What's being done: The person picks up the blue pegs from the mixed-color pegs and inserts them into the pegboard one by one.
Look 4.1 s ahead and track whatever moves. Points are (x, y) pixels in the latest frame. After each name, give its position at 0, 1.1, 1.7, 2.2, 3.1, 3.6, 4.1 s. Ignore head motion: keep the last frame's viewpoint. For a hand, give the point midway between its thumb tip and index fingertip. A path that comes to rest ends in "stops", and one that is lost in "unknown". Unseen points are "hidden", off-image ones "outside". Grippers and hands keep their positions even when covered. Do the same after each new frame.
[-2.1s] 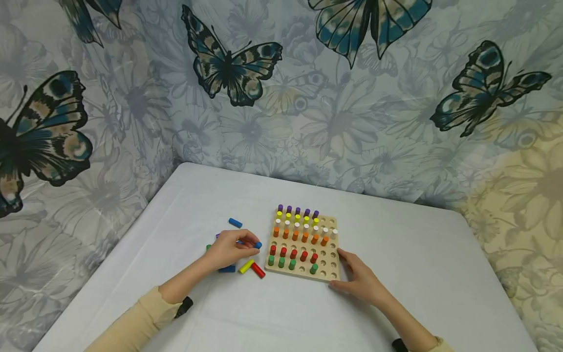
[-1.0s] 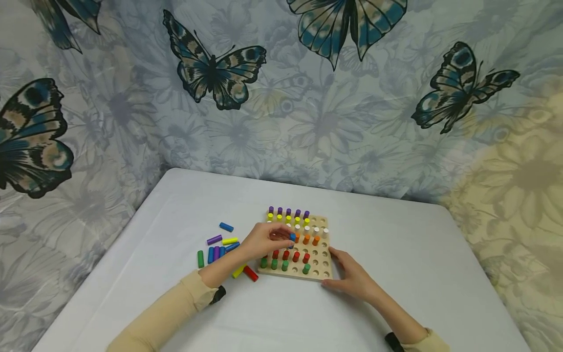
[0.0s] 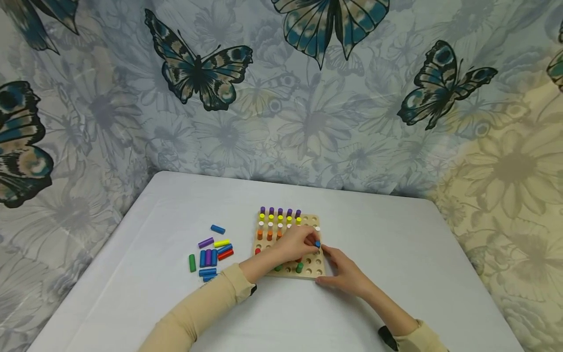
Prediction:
left hand: (327, 247) (328, 250) (327, 245) (314, 233) (259, 243) (243, 256) (227, 274)

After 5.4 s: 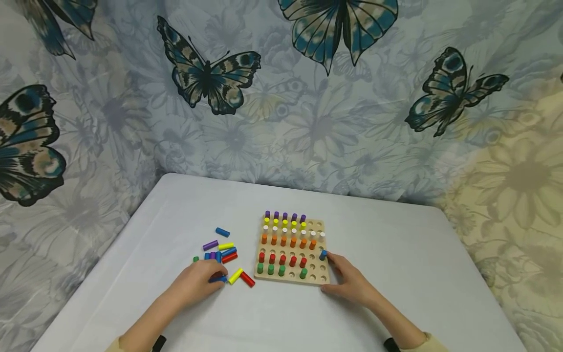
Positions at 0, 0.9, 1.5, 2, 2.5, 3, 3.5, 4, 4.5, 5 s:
blue wooden peg: (221, 279) (238, 260) (261, 252) (280, 246) (297, 244) (308, 246) (314, 249) stops
left hand: (233, 282) (248, 264) (269, 254) (290, 247) (307, 246) (318, 249) (323, 252) stops

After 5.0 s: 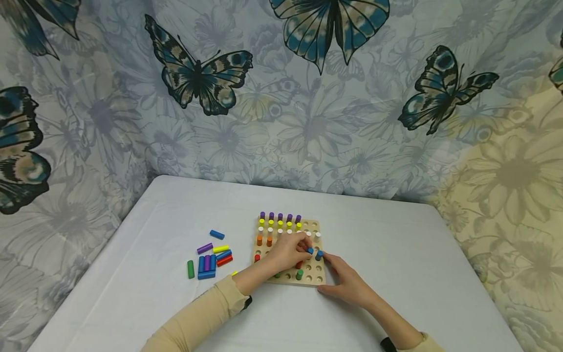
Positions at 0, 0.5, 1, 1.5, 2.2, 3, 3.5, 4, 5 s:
left hand: (319, 254) (319, 256) (317, 253) (309, 247) (273, 240) (237, 243) (232, 251) (235, 256) (236, 257)

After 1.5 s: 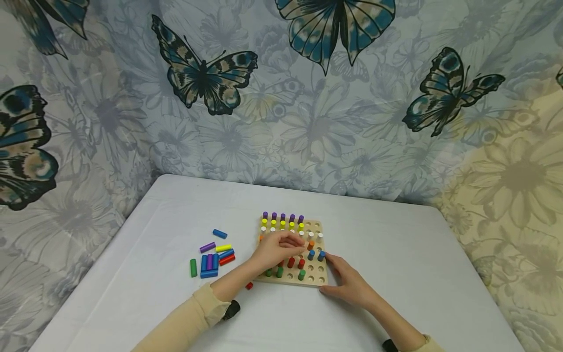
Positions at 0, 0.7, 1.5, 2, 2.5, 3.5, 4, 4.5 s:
blue wooden peg: (226, 254) (226, 254) (226, 254) (226, 254) (229, 253) (228, 253) (231, 249) (237, 247)
left hand: (311, 247) (275, 240) (240, 243) (235, 251) (237, 256) (239, 256) (242, 254) (247, 251)

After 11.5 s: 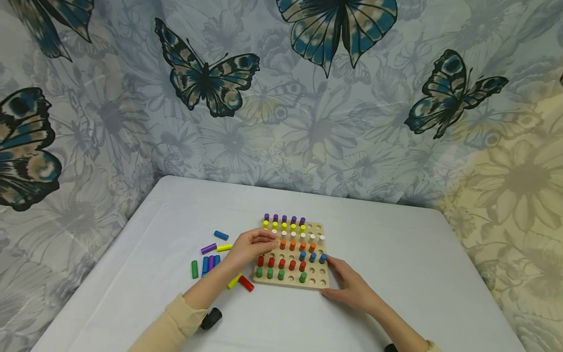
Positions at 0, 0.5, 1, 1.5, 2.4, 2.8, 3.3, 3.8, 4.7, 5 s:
blue wooden peg: (217, 260) (217, 260) (217, 260) (217, 260) (217, 261) (218, 259) (220, 259) (222, 261) (232, 247) (239, 240)
left hand: (283, 241) (263, 238) (244, 241) (232, 247) (228, 259) (230, 261) (231, 261) (232, 263) (241, 249) (249, 242)

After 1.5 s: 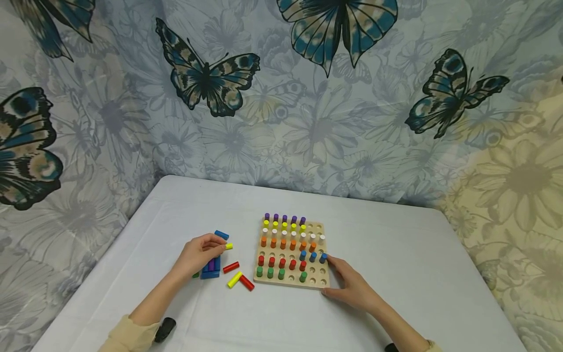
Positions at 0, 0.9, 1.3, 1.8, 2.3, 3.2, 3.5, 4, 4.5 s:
blue wooden peg: (217, 264) (217, 260) (218, 258) (220, 258) (223, 260) (232, 246) (239, 239) (259, 231) (274, 232)
left hand: (232, 247) (229, 258) (231, 261) (231, 260) (232, 263) (242, 248) (249, 242) (269, 233) (284, 232)

